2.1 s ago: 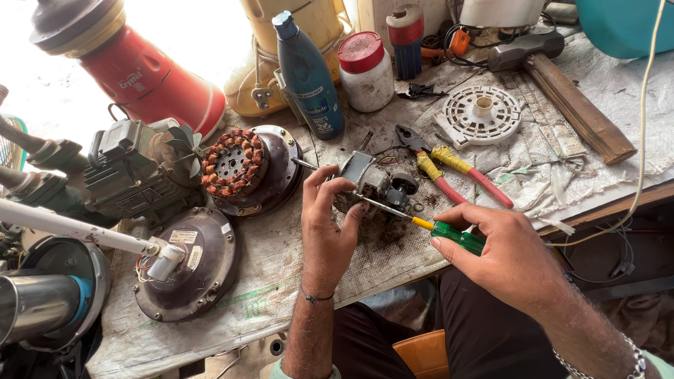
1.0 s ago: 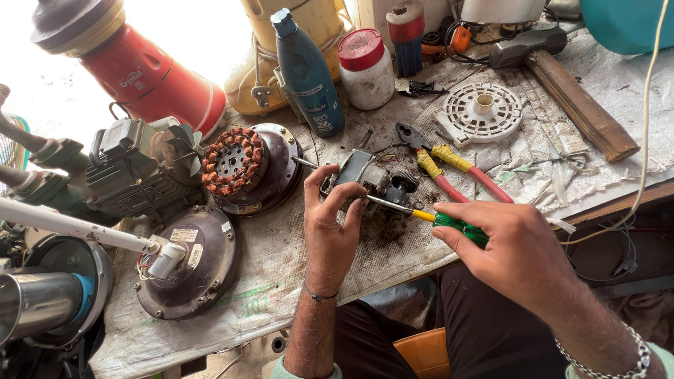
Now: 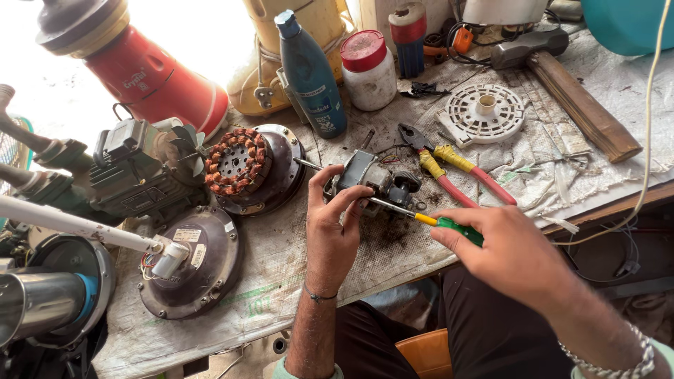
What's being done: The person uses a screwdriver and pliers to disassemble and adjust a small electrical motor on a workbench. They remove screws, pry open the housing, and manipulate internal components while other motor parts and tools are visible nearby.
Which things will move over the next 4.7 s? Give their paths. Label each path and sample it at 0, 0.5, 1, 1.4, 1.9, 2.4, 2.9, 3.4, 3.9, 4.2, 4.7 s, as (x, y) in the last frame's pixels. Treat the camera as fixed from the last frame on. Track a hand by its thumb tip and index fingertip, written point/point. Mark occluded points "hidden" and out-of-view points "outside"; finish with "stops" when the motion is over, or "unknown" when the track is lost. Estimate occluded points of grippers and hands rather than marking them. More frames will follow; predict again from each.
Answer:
right hand: (430, 235)/(433, 216) (445, 231)/(440, 209) (441, 239)/(444, 217) (435, 236)/(432, 207) (440, 239)/(440, 227) (441, 232)/(436, 205) (448, 240)/(456, 223) (443, 242)/(451, 226) (444, 239)/(451, 223) (450, 233)/(452, 217) (450, 238)/(456, 226)

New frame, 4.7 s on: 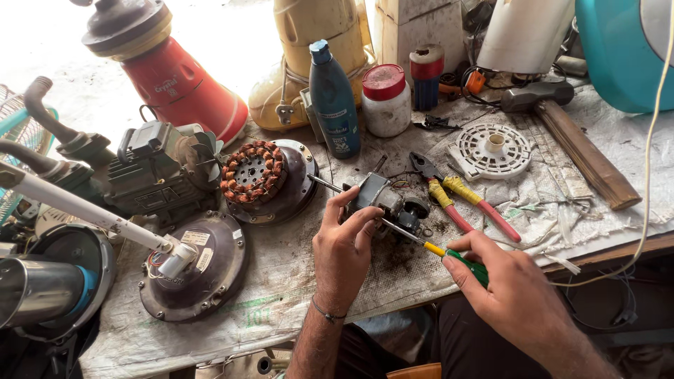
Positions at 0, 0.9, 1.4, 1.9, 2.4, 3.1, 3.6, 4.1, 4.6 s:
green-handled screwdriver: (435, 249) (436, 246) (436, 251) (436, 251) (437, 248) (461, 224) (443, 220) (421, 215) (421, 215)
left hand: (372, 223)/(377, 212) (379, 223)/(375, 211) (377, 223)/(378, 212) (377, 222)/(378, 210) (382, 225)/(382, 208) (388, 230)/(378, 214) (400, 237)/(348, 186) (379, 238)/(339, 190) (378, 233)/(339, 189)
right hand: (453, 268)/(459, 257) (446, 259)/(455, 246) (461, 277)/(460, 262) (446, 273)/(454, 239) (448, 271)/(455, 235) (469, 246)/(477, 210) (409, 219)/(416, 208) (369, 233)/(382, 215) (376, 227)/(385, 215)

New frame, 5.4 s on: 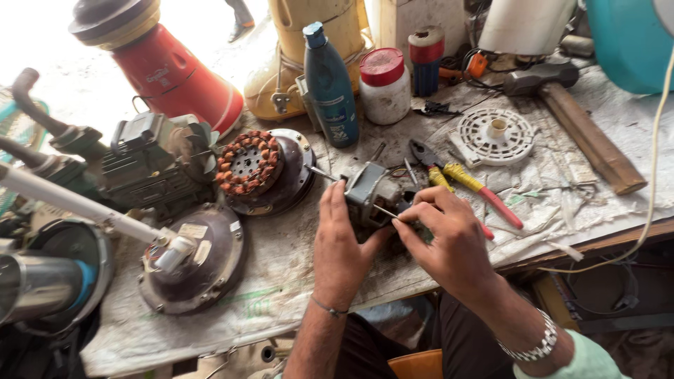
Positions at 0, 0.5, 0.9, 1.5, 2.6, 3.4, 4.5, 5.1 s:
green-handled screwdriver: (421, 204) (421, 204) (421, 204) (421, 204) (421, 204) (442, 208) (434, 221) (434, 220)
small grey electric motor: (373, 194) (374, 196) (366, 198) (348, 200) (369, 201) (374, 206) (372, 207) (378, 206)
long metal screw: (386, 212) (459, 159) (462, 161) stops
left hand: (388, 228)/(337, 179) (388, 225)/(328, 181) (385, 216)/(331, 182) (369, 214)/(320, 148) (401, 189)/(354, 158) (405, 209)/(370, 170) (407, 205)/(368, 172) (410, 202)/(385, 182)
right hand: (397, 225)/(406, 217) (472, 173)/(476, 161) (455, 182)/(469, 170) (450, 186)/(465, 175) (429, 215)/(440, 199) (455, 223)/(459, 200) (447, 239)/(452, 221) (453, 236)/(455, 218)

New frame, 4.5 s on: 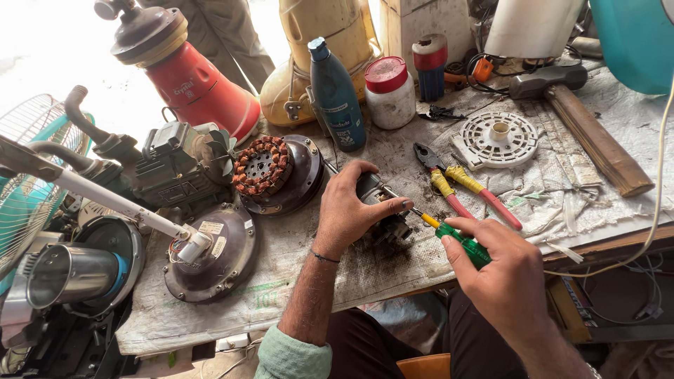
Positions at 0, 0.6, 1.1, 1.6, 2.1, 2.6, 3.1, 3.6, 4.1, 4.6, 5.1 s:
green-handled screwdriver: (432, 221) (434, 220) (431, 219) (428, 222) (442, 220) (471, 193) (473, 237) (458, 237) (451, 239) (455, 228) (456, 197)
small grey electric motor: (379, 208) (383, 209) (384, 207) (386, 210) (382, 209) (364, 199) stops
pliers with red and yellow handles: (453, 181) (453, 181) (453, 181) (453, 181) (453, 181) (453, 181) (453, 181) (460, 178) (542, 172) (552, 192) (544, 233)
left hand: (410, 206)/(374, 175) (414, 203)/(391, 184) (415, 201)/(391, 185) (416, 204)/(392, 185) (408, 208)/(391, 170) (433, 226)/(433, 164) (471, 236)/(493, 221) (459, 246)/(478, 234) (454, 252)/(472, 240) (463, 236)/(469, 224) (464, 205)/(459, 192)
right hand: (447, 239)/(453, 222) (455, 236)/(458, 219) (447, 227)/(435, 218) (433, 240)/(433, 213) (449, 233)/(448, 215) (488, 224)/(501, 189) (488, 211)/(501, 190) (465, 205)/(480, 182) (536, 221)/(528, 176) (514, 219)/(538, 179) (505, 251)/(523, 217)

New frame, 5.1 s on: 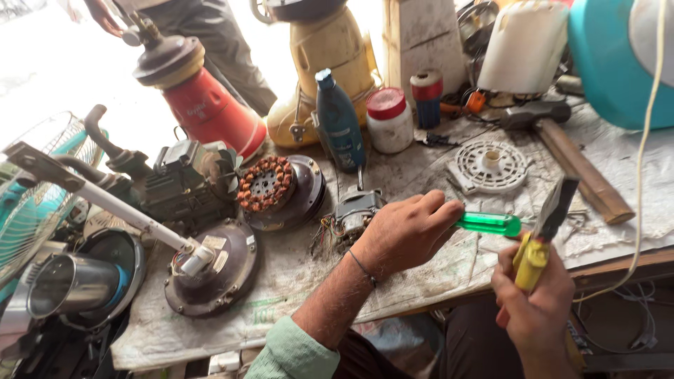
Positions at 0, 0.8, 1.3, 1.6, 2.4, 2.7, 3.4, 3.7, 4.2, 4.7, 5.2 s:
green-handled screwdriver: (451, 219) (458, 237) (457, 230) (454, 247) (452, 250) (452, 253) (453, 257) (452, 256) (452, 248) (446, 231) (436, 234)
pliers with red and yellow handles: (534, 256) (533, 285) (559, 298) (576, 267) (572, 275) (571, 280) (575, 280) (575, 281) (566, 297) (536, 297) (578, 298)
left hand: (458, 228)/(453, 215) (456, 242)/(459, 233) (457, 230)/(457, 220) (455, 251)/(458, 242) (464, 257)/(465, 245) (460, 260)/(461, 249) (466, 266)/(462, 254) (466, 267)/(462, 257) (463, 249)/(458, 242) (458, 241)/(457, 229) (445, 242)/(445, 235)
right hand: (499, 274)/(516, 241) (499, 303)/(511, 272) (521, 309)/(543, 274) (522, 284)/(544, 257) (528, 280)/(541, 256) (526, 284)/(540, 263) (532, 288)/(543, 264) (534, 289)/(544, 264) (513, 298)/(537, 271) (502, 302)/(527, 284) (514, 296)/(535, 281)

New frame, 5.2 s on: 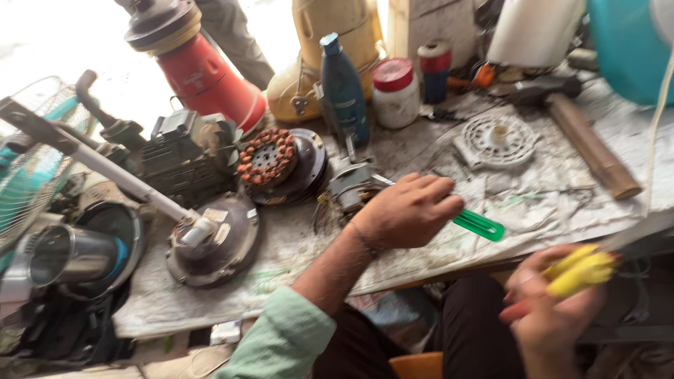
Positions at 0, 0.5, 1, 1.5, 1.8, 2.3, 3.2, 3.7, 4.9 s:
green-handled screwdriver: (440, 208) (455, 221) (455, 217) (456, 214) (457, 214) (463, 201) (475, 214) (463, 207) (430, 207)
small grey electric motor: (355, 189) (355, 189) (355, 189) (355, 189) (355, 189) (355, 189) (355, 189) (355, 189) (377, 199)
pliers with red and yellow handles: (582, 270) (590, 249) (588, 248) (588, 247) (572, 259) (588, 271) (612, 288) (502, 189) (475, 190)
left hand: (449, 216)/(450, 209) (470, 229)/(470, 218) (468, 226)/(467, 216) (467, 219)/(465, 209) (468, 220)/(463, 210) (478, 210)/(475, 198) (484, 217)/(494, 205) (476, 220)/(485, 211) (403, 200)/(362, 153)
right hand: (515, 270)/(537, 255) (537, 256)/(556, 243) (537, 256)/(554, 244) (537, 253)/(555, 243) (522, 262)/(543, 244) (609, 262)/(641, 258) (612, 245)/(609, 275) (491, 208)/(511, 173) (438, 225)/(439, 198)

